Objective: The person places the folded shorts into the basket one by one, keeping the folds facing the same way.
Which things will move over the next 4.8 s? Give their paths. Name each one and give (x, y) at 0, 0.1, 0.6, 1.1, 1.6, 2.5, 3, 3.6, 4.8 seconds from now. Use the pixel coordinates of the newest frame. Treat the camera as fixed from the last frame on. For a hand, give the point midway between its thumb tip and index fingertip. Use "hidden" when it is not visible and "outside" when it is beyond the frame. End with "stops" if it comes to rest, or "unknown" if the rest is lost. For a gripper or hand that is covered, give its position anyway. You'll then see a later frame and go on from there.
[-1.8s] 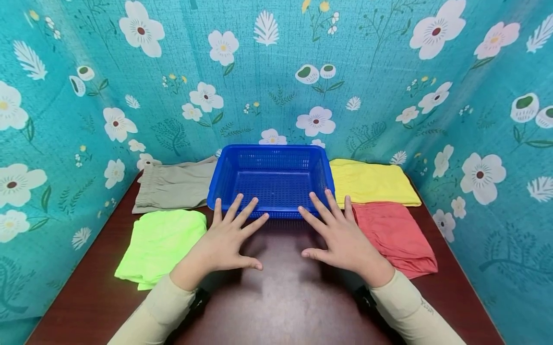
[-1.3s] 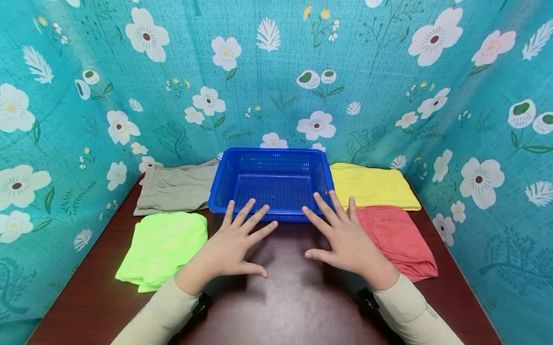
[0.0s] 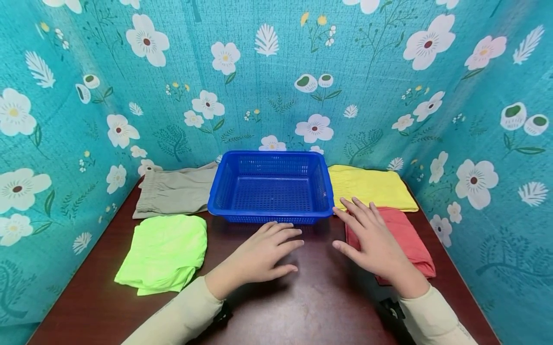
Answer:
left hand: (305, 256) (308, 257) (329, 266) (348, 269) (365, 270) (386, 263) (392, 259) (391, 261) (390, 266)
right hand: (338, 227) (341, 228) (362, 225) (377, 223) (387, 221) (404, 222) (410, 226) (410, 235) (400, 245)

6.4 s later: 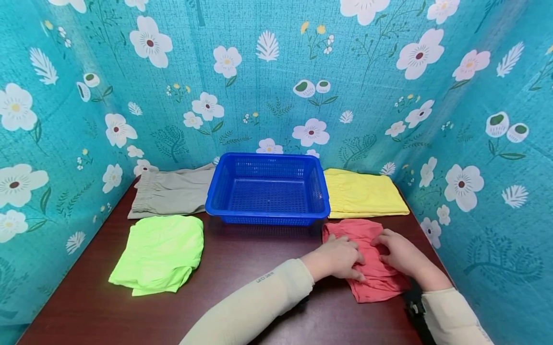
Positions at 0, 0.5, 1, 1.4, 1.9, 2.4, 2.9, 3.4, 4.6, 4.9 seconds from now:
folded coral red shorts: (366, 259) (361, 262) (356, 264) (351, 266) (346, 267) (341, 268) (336, 269) (331, 270) (312, 271) (307, 270)
left hand: (371, 274) (363, 279) (356, 278) (351, 279) (345, 281) (338, 282) (334, 283) (326, 284) (307, 283) (302, 283)
right hand: (379, 254) (375, 256) (370, 258) (366, 259) (362, 261) (356, 262) (352, 263) (347, 263) (329, 264) (325, 264)

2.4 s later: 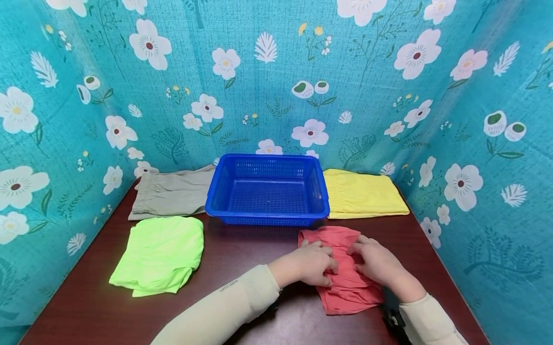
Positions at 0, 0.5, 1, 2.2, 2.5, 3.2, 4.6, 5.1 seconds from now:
folded coral red shorts: (340, 268) (336, 269) (330, 270) (311, 271) (307, 270) (293, 269) (276, 268) (278, 268)
left hand: (338, 283) (333, 284) (326, 284) (307, 284) (302, 283) (287, 281) (271, 279) (271, 279)
right hand: (356, 262) (352, 263) (347, 264) (329, 264) (325, 264) (311, 263) (295, 261) (296, 262)

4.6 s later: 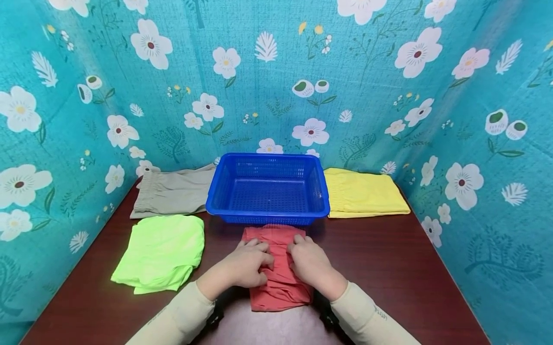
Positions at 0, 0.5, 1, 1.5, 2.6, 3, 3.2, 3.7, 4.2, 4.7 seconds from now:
left hand: (271, 277) (271, 277) (273, 274) (267, 241) (258, 247) (261, 246) (261, 245) (266, 248) stops
right hand: (295, 259) (296, 261) (297, 259) (302, 251) (313, 261) (313, 261) (313, 260) (313, 259) (311, 256) (307, 256)

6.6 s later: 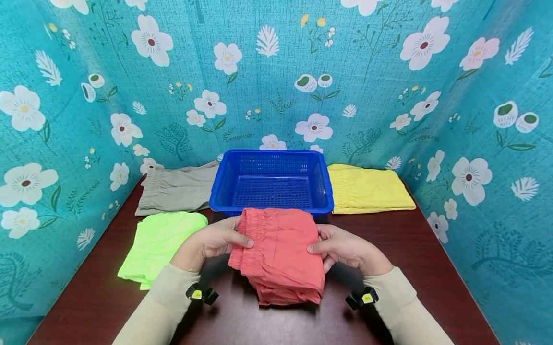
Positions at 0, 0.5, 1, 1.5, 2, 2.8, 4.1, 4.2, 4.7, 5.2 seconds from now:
folded coral red shorts: (279, 253) (279, 243) (278, 236) (277, 227) (275, 213) (274, 204) (273, 175) (272, 172) stops
left hand: (264, 232) (263, 224) (261, 218) (260, 209) (258, 195) (260, 184) (258, 157) (258, 155) (259, 149) (258, 154)
right hand: (307, 244) (308, 230) (309, 223) (309, 217) (306, 204) (302, 196) (300, 165) (300, 163) (299, 157) (298, 162)

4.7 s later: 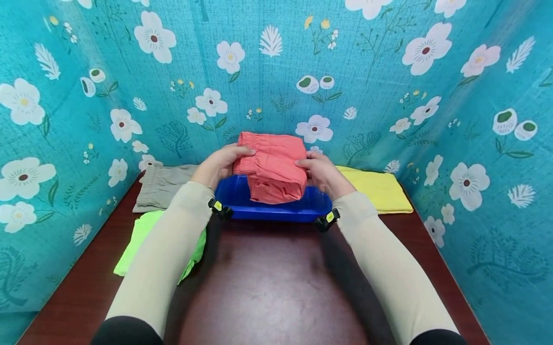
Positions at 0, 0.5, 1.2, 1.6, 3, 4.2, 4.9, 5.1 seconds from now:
folded coral red shorts: (272, 167) (271, 169) (271, 176) (270, 177) (272, 183) (272, 187) stops
left hand: (259, 149) (258, 154) (258, 163) (258, 167) (259, 175) (258, 177) (256, 180) (255, 181)
right hand: (300, 158) (298, 163) (298, 171) (297, 175) (297, 182) (299, 189) (298, 194) (298, 198)

